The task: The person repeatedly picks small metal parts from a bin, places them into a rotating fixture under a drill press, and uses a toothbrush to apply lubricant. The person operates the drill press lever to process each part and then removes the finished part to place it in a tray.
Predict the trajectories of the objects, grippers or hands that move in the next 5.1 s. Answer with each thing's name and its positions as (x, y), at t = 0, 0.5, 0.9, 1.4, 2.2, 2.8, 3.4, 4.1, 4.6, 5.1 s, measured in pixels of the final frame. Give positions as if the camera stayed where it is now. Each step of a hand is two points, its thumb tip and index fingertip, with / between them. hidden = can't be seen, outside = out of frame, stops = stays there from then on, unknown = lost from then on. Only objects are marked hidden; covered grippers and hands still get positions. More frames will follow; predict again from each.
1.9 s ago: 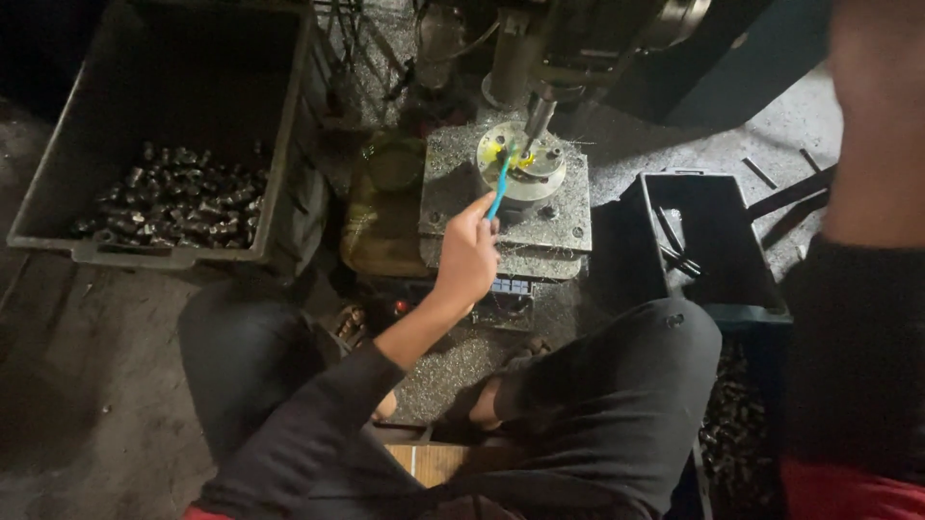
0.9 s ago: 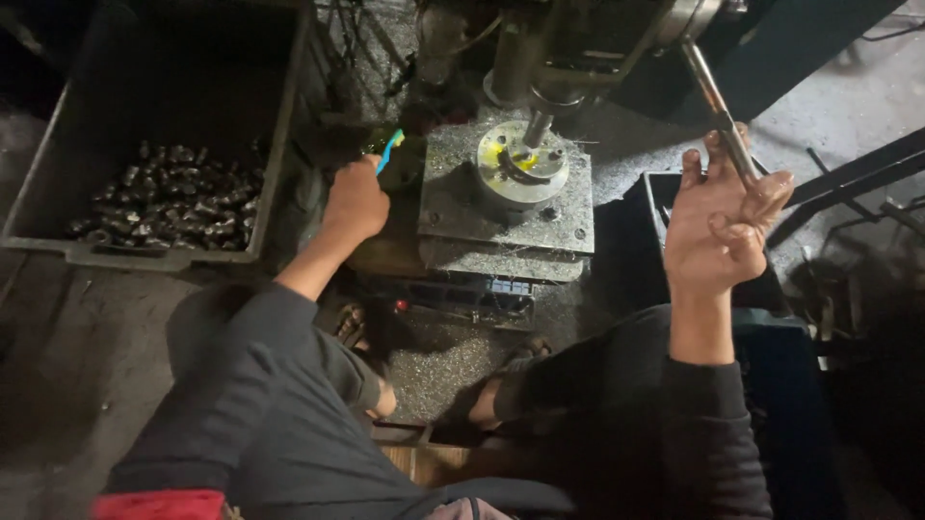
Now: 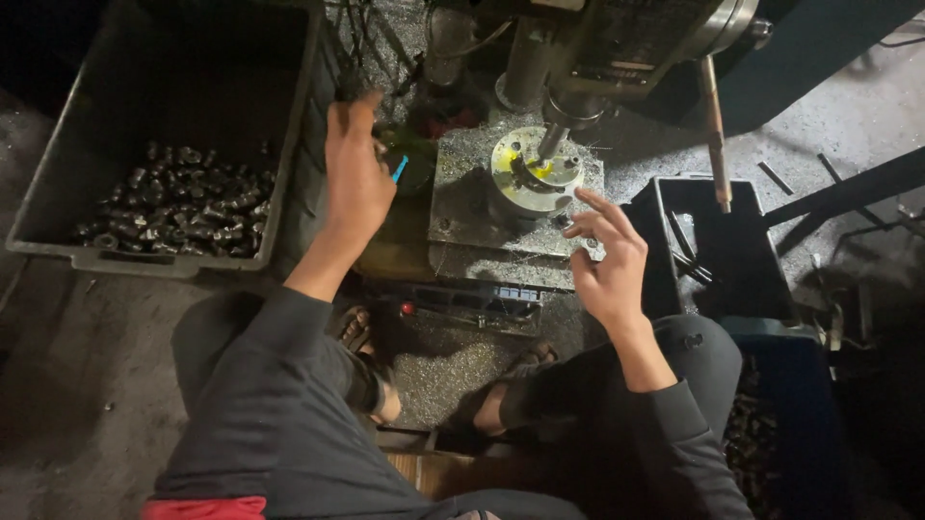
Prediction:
round rotating fixture plate: (548, 165) (547, 164) (547, 165) (545, 166) (529, 152) (545, 153) (570, 188) (570, 188) (586, 206) (589, 207)
small metal part: hidden hidden hidden hidden hidden hidden (310, 117) (481, 145) hidden hidden
left hand: (376, 166)/(380, 99) (408, 134)/(364, 96) (378, 137)/(369, 108) (343, 128)/(328, 87) (208, 155)/(205, 149) (212, 140)/(214, 150) (310, 96)/(319, 75) (481, 181)/(509, 152) (540, 221)/(549, 212) (560, 202)/(555, 187)
right hand: (583, 249)/(566, 229) (571, 252)/(555, 237) (566, 251)/(546, 242) (567, 245)/(551, 242) (559, 239)/(541, 232) (562, 241)/(551, 226) (561, 233)/(572, 189) (584, 258)/(581, 245) (564, 290)/(586, 248) (576, 280)/(601, 249)

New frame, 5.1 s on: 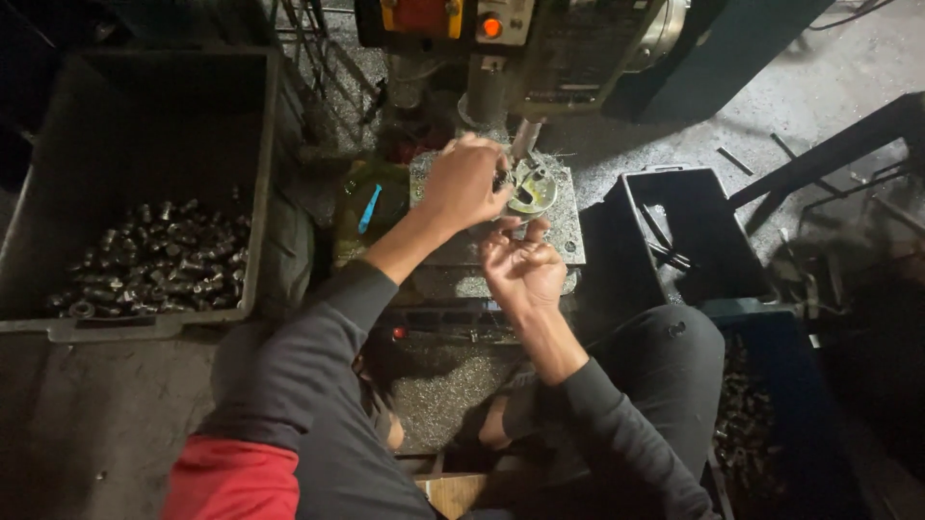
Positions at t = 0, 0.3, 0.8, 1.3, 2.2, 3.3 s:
round rotating fixture plate: (530, 189) (483, 175) (510, 185) (523, 193) (528, 195) (509, 179)
small metal part: (500, 179) (587, 217) hidden hidden hidden hidden
small metal part: hidden hidden (446, 209) (495, 167) (501, 175) hidden
left hand: (507, 190)/(500, 177) (599, 233)/(590, 207) (460, 229)/(471, 175) (503, 192)/(502, 121) (509, 195)/(510, 158) (379, 200)/(333, 170)
right hand: (530, 261)/(547, 227) (501, 295)/(490, 255) (501, 239)/(499, 194) (572, 196)/(596, 162) (560, 208)/(569, 189) (500, 197)/(542, 155)

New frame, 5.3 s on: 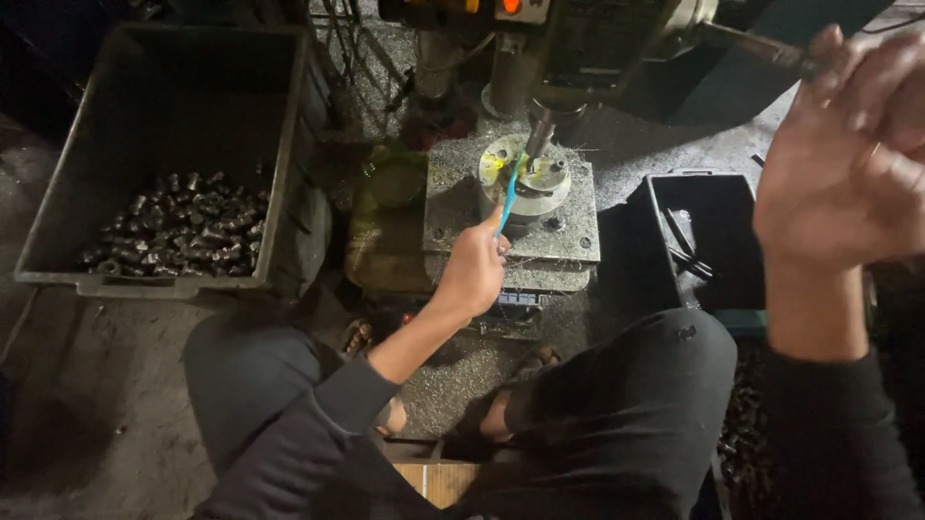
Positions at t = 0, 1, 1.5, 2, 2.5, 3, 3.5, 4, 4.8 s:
blue toothbrush: (510, 192) (397, 175) (384, 192) stops
drill press feed lever: (766, 51) (641, 113) (641, 113) (641, 113) (641, 113) (641, 113) (641, 113) (641, 113) hidden
small metal part: hidden hidden hidden hidden hidden (216, 110) (358, 140) (378, 169) (416, 186)
left hand: (496, 240)/(496, 204) (396, 220)/(376, 165) (279, 135)/(252, 121) (170, 186)/(152, 181) (160, 195)/(146, 178) (228, 110)/(212, 85) (367, 142)/(378, 125) (374, 177)/(383, 145) (410, 203)/(451, 181)
right hand: (877, 161)/(883, 113) (672, 238)/(675, 208) (578, 265)/(547, 257) (571, 261)/(541, 259) (570, 263)/(538, 257) (564, 263)/(536, 256) (564, 262)/(540, 247) (561, 259)/(544, 235) (553, 234)/(560, 188)

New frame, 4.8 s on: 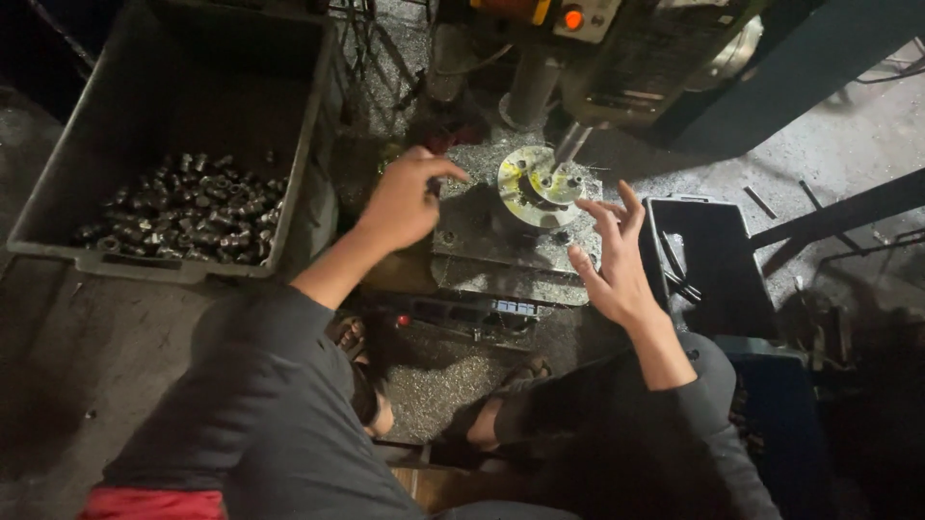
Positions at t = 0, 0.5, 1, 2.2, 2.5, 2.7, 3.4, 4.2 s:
small metal part: (434, 188) hidden hidden (524, 197) (500, 162) (526, 169) (537, 171) hidden
left hand: (425, 204)/(469, 186) (479, 196)/(496, 148) (517, 198)/(543, 165) (544, 222)/(553, 190) (520, 172)/(517, 138) (541, 190)/(544, 143) (541, 193)/(546, 166) (434, 178)/(408, 147)
right hand: (567, 248)/(576, 203) (549, 235)/(573, 184) (572, 282)/(575, 246) (523, 262)/(538, 216) (560, 204)/(588, 162) (581, 214)/(615, 182) (578, 207)/(593, 180) (553, 199)/(595, 183)

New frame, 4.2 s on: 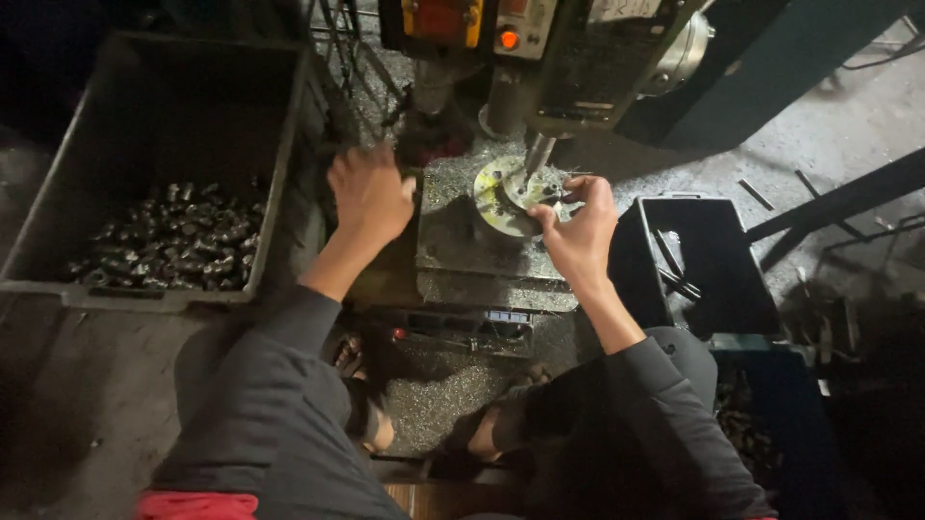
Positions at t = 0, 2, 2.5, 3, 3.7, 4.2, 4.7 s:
blue toothbrush: hidden (476, 200) (382, 172) (372, 185) (365, 206) stops
drill press feed lever: hidden (633, 117) (632, 152) (644, 157) (628, 139) stops
round rotating fixture plate: (533, 189) (510, 184) (510, 184) (510, 184) (518, 186) stops
left hand: (415, 187)/(388, 158) (478, 232)/(480, 197) (386, 218)/(389, 178) (378, 214)/(370, 185) (194, 140)/(130, 105) (162, 215)/(156, 206) (157, 206)/(128, 195)
right hand: (532, 201)/(572, 183) (851, 241)/(823, 157) (709, 237)/(723, 232) (710, 255)/(705, 227) (555, 283)/(527, 272) (553, 284)/(522, 279) (551, 286)/(520, 283)

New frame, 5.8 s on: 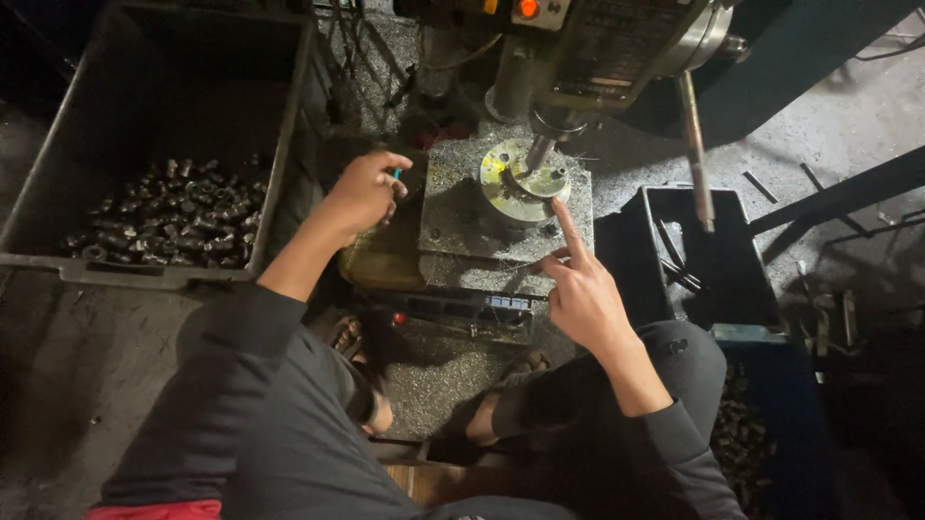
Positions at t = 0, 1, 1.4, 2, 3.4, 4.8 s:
small metal part: (389, 202) hidden hidden hidden (472, 217) (516, 175)
left hand: (388, 191)/(407, 162) (472, 221)/(525, 201) (473, 166)/(497, 148) (490, 203)/(520, 178) (485, 245)/(508, 203) (531, 194)/(530, 170)
right hand: (565, 284)/(543, 281) (569, 243)/(586, 200) (559, 245)/(553, 198) (575, 289)/(567, 256) (520, 248)/(530, 199) (548, 236)/(572, 199)

